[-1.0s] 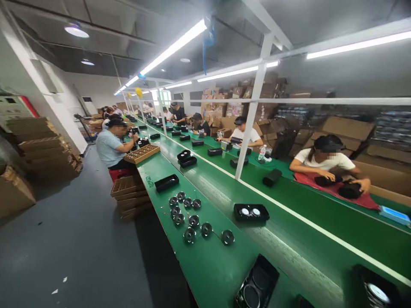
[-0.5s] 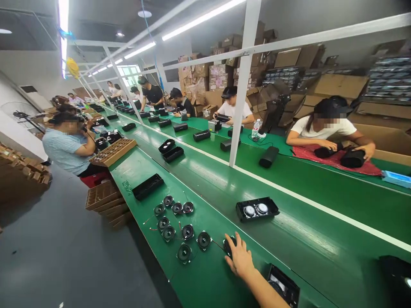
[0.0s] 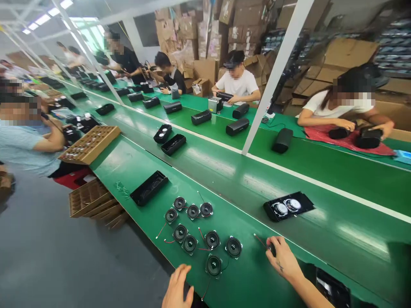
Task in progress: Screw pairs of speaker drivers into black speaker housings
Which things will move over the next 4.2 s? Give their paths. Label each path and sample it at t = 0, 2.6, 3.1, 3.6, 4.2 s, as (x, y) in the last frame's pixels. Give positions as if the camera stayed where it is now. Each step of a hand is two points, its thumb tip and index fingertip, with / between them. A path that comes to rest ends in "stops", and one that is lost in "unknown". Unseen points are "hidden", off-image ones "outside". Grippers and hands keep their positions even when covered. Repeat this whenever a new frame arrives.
round speaker driver: (273, 248) hidden outside hidden hidden
round speaker driver: (190, 244) (190, 244) (190, 244) (190, 244) (198, 238)

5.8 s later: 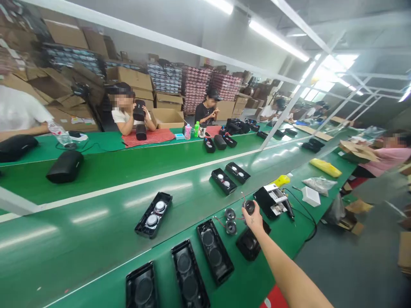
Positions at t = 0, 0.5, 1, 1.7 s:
round speaker driver: (249, 207) (237, 208) (238, 208) (253, 206)
right hand: (243, 208)/(248, 205) (236, 210)/(239, 207) (241, 207)/(244, 204) (268, 243)/(270, 246)

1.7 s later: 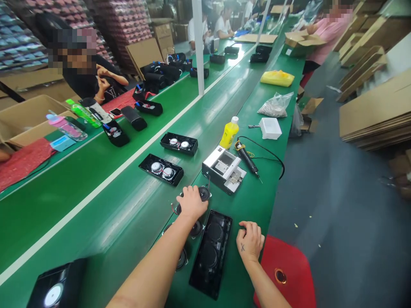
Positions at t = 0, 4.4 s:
left hand: (206, 199)/(199, 192) outside

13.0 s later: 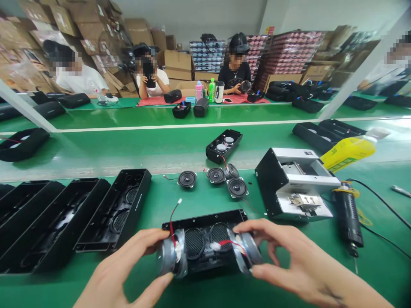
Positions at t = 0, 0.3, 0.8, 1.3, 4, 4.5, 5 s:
round speaker driver: (247, 251) (223, 234) (221, 238) (222, 238) (264, 255) stops
round speaker driver: (173, 255) (191, 235) (193, 233) (194, 226) (252, 236) stops
black electric screwdriver: (347, 216) (347, 216) (347, 216) (347, 216) outside outside outside
left hand: (173, 266)/(170, 236) (191, 247)/(190, 231) (186, 252)/(193, 233) (187, 243)/(196, 232) (221, 267)/(222, 231) unknown
right hand: (258, 269)/(242, 236) (229, 245)/(219, 227) (227, 253)/(217, 227) (226, 247)/(217, 227) outside outside/(393, 157) outside/(394, 155)

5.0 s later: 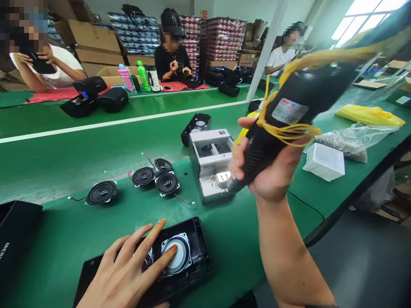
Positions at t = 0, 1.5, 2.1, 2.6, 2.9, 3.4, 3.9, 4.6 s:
black electric screwdriver: (289, 115) (245, 152) (198, 152) (179, 156) (164, 175) (188, 183) (294, 113) (300, 124)
left hand: (153, 281)/(173, 251) (179, 266)/(178, 238) (171, 284)/(177, 245) (167, 280)/(177, 246) (164, 280)/(179, 247) (159, 280)/(177, 248) (167, 280)/(179, 248) (149, 287)/(176, 251)
right hand: (313, 131)/(241, 124) (259, 122)/(183, 161) (218, 170)/(168, 174) (182, 193)/(166, 200) (173, 209)/(163, 216) (207, 199)/(177, 203) (325, 126)/(255, 121) (344, 132)/(253, 123)

